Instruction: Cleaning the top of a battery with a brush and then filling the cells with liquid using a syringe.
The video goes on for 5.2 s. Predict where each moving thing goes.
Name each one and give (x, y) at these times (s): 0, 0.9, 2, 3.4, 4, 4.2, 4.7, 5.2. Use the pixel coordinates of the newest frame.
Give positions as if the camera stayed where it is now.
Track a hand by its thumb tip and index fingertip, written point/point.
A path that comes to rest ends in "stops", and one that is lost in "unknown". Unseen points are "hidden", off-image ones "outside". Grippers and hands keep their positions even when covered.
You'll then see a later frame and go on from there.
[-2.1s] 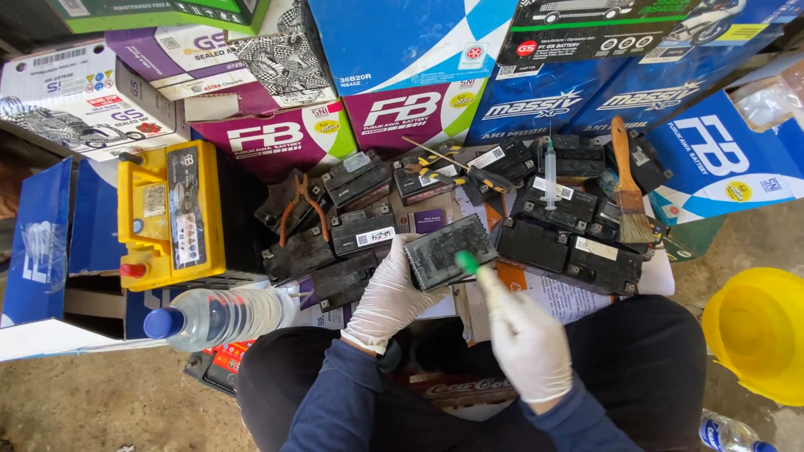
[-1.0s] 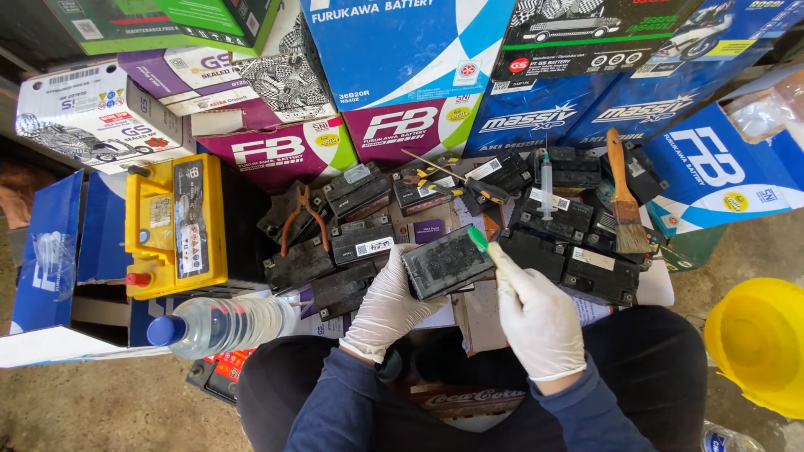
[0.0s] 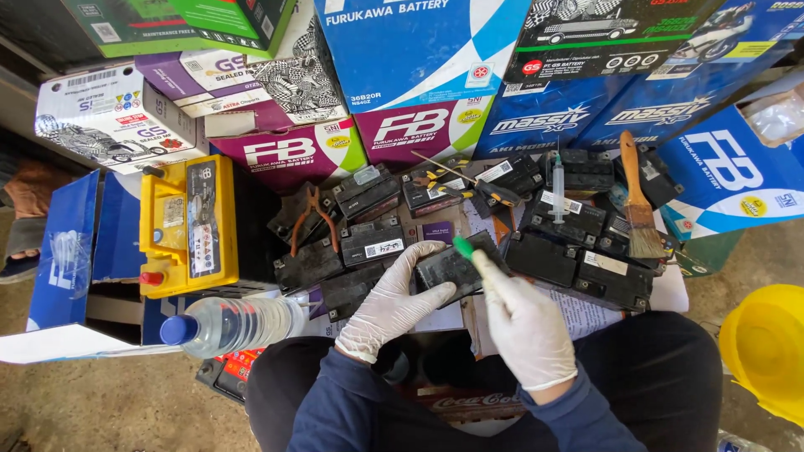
green toothbrush: (482, 266) (480, 272) (498, 266) (529, 246) (538, 253) stops
clear syringe with needle: (558, 190) (558, 190) (558, 190) (558, 190) (558, 179) (555, 178) (704, 229) outside
left hand: (451, 288)/(444, 248) (454, 287)/(451, 246) (457, 286)/(455, 243) (440, 268)/(425, 238) (439, 275)/(428, 244) (451, 287)/(436, 256) (675, 387)/(690, 376) (764, 373)/(765, 363)
right hand: (486, 291)/(477, 253) (487, 295)/(474, 257) (502, 289)/(492, 253) (534, 259)/(530, 241) (536, 209)/(553, 185) (544, 205)/(559, 175) (666, 255)/(690, 221) (763, 344)/(760, 333)

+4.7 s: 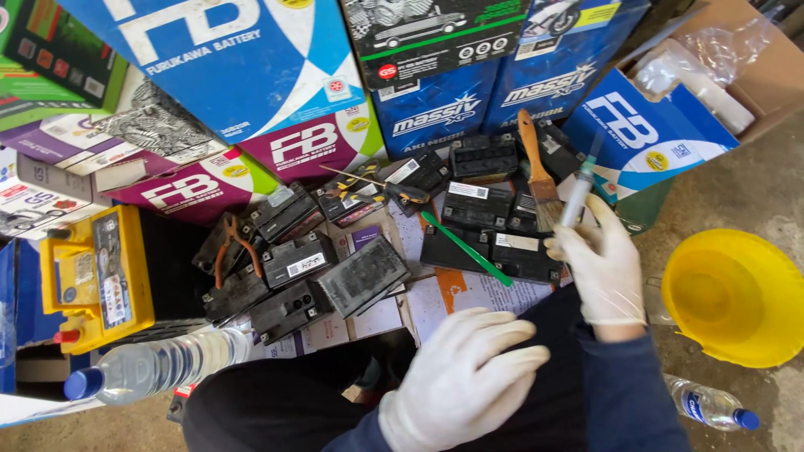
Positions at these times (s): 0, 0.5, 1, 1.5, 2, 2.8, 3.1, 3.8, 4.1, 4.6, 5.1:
clear syringe with needle: (575, 201) (710, 283) (736, 312) (715, 307) (709, 305) (711, 299) (706, 296) (699, 293) stops
left hand: (534, 364)/(541, 352) (673, 326)/(674, 316) (712, 327)/(709, 326) (688, 320)/(695, 317) (680, 320)/(687, 316) (683, 310)/(692, 304) (678, 307)/(688, 302) (674, 306)/(685, 299) (672, 305)/(683, 299) (674, 307)/(679, 308) (674, 305)/(676, 307)
right hand: (559, 229)/(581, 191) (678, 296)/(675, 286) (701, 315)/(717, 307) (680, 338)/(686, 315) (675, 332)/(676, 320) (671, 331)/(672, 319) (672, 330)/(674, 315) (672, 324)/(668, 305) (675, 319)/(671, 304) (677, 317)/(671, 299) (675, 316)/(669, 297)

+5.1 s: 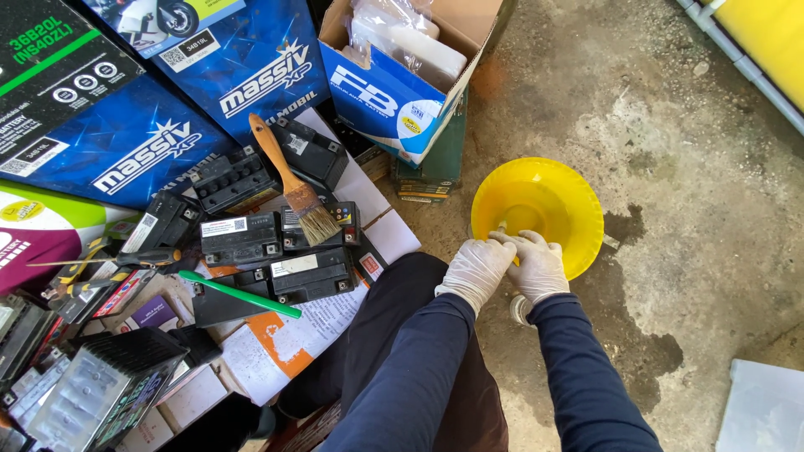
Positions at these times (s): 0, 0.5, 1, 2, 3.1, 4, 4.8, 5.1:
green toothbrush: (240, 294) (240, 294) (240, 294) (240, 294) (240, 294) (245, 273) (454, 247) (478, 248)
clear syringe with needle: (500, 234) (502, 229) (501, 231) (507, 255) (178, 420) outside (379, 335) (438, 296)
left hand: (498, 249)/(500, 249) (497, 248)/(502, 243) (495, 244)/(500, 236) (510, 289)/(502, 257) outside/(189, 419) outside (397, 405)/(393, 332) (451, 345)/(447, 290)
right hand: (503, 257)/(496, 239) (504, 257)/(498, 245) (500, 258)/(497, 247) (497, 273)/(501, 245) (251, 329)/(235, 291) (243, 296)/(236, 270) (452, 275)/(457, 244) (478, 272)/(483, 245)

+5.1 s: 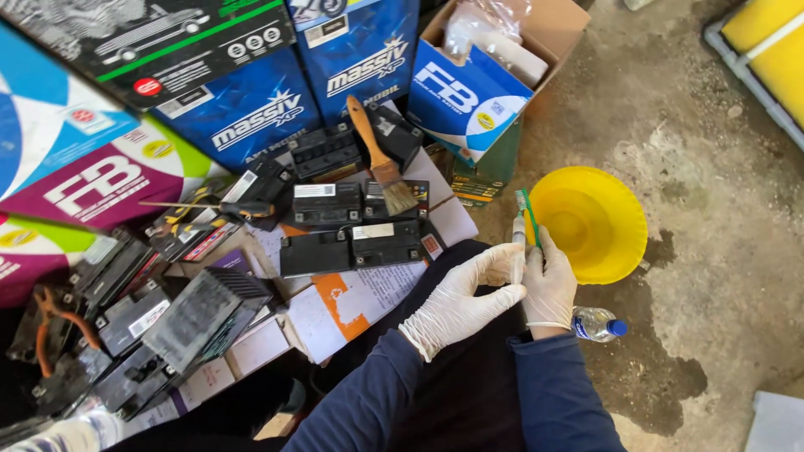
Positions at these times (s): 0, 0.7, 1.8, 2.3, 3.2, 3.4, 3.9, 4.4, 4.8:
green toothbrush: (535, 231) (520, 233) stops
clear syringe with needle: (518, 250) (510, 242) (501, 242) stops
left hand: (529, 292)/(525, 247) (519, 275)/(512, 237) (508, 266)/(502, 235) stops
right hand: (537, 250)/(541, 227) (526, 253)/(528, 230) (519, 253)/(523, 233) stops

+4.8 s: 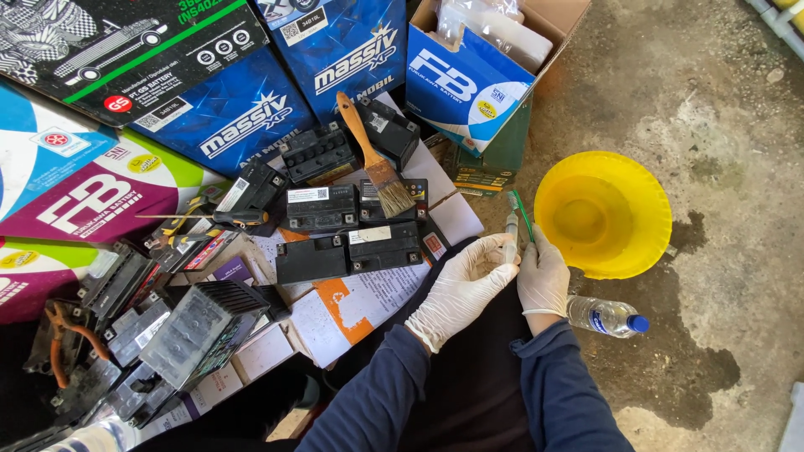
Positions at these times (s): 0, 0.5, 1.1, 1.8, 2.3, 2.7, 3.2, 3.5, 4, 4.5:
green toothbrush: (528, 227) (528, 226) (530, 225) (535, 224) (537, 219) (533, 214) (404, 259) (302, 287) (245, 333) (216, 345)
clear syringe with needle: (510, 239) (510, 237) (509, 241) (419, 241) (340, 216) stops
small black battery with worn grey top: (197, 334) (197, 334) (197, 334) (197, 334) (197, 334) (197, 334) (197, 334) (197, 334) (207, 320) (195, 327)
left hand: (520, 266)/(513, 235) (521, 264)/(514, 235) (524, 273)/(516, 241) (450, 294)/(435, 254) (371, 266)/(356, 228) (367, 269)/(347, 232) (325, 303)/(301, 266) (210, 361)/(170, 320) (223, 365)/(173, 295) (217, 369)/(136, 294)
right hand: (533, 245)/(536, 225) (533, 245)/(535, 225) (534, 245)/(537, 226) (537, 243)/(539, 223) (539, 238)/(543, 219) (533, 241)/(539, 215) (405, 277)/(402, 239) (320, 319)/(303, 275) (276, 358)/(242, 332) (237, 368)/(211, 338)

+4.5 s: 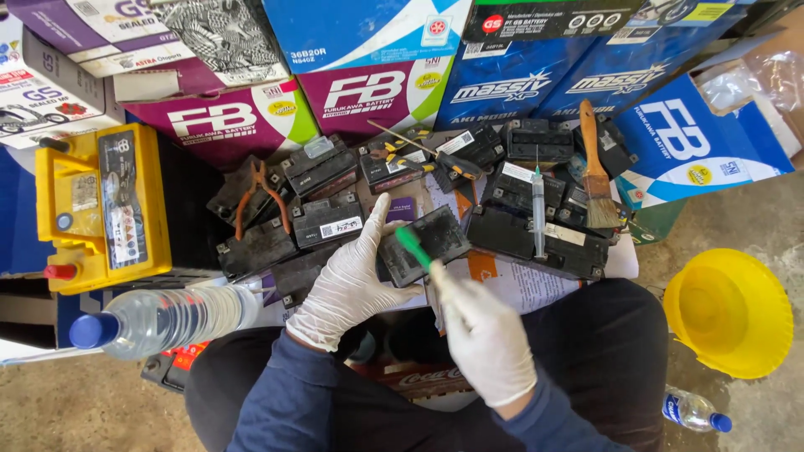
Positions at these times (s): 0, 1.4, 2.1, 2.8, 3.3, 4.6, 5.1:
green toothbrush: (436, 270) (447, 260) (418, 264) (440, 300) (487, 274) (456, 287) (465, 278)
left hand: (420, 292)/(384, 193) (409, 291)/(403, 227) (411, 291)/(407, 237) (407, 287)/(406, 227) stops
right hand: (446, 299)/(437, 262) (459, 285)/(448, 249) (436, 291)/(419, 258) (462, 327)/(444, 293) (497, 304)/(491, 272) (471, 314)/(461, 284) (471, 312)/(473, 280)

